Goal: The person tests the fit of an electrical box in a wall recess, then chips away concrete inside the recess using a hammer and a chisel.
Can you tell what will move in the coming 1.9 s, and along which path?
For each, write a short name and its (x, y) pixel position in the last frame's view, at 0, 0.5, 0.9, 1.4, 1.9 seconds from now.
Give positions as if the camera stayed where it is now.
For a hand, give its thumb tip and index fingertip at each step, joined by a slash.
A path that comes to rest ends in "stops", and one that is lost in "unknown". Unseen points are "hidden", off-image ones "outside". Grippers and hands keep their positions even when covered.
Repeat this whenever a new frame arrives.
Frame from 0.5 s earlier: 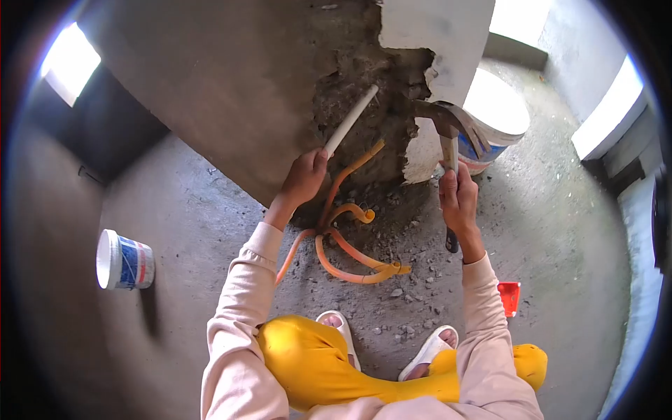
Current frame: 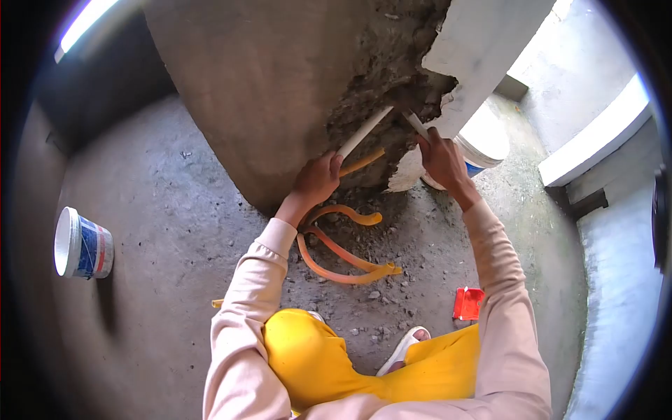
claw hammer: (418, 126) (418, 106) (418, 102) (426, 116) (459, 133)
white conduit pipe: (363, 132) (359, 133) (355, 132) (358, 148) (381, 141)
left hand: (339, 157)/(336, 162) (332, 152)/(331, 158) (331, 157)/(330, 162) (341, 183)/(344, 181) (363, 181)/(354, 168)
right hand: (421, 139)/(428, 141) (421, 126)/(429, 124) (419, 127)/(428, 124) (427, 138)/(437, 141) (455, 155)/(460, 157)

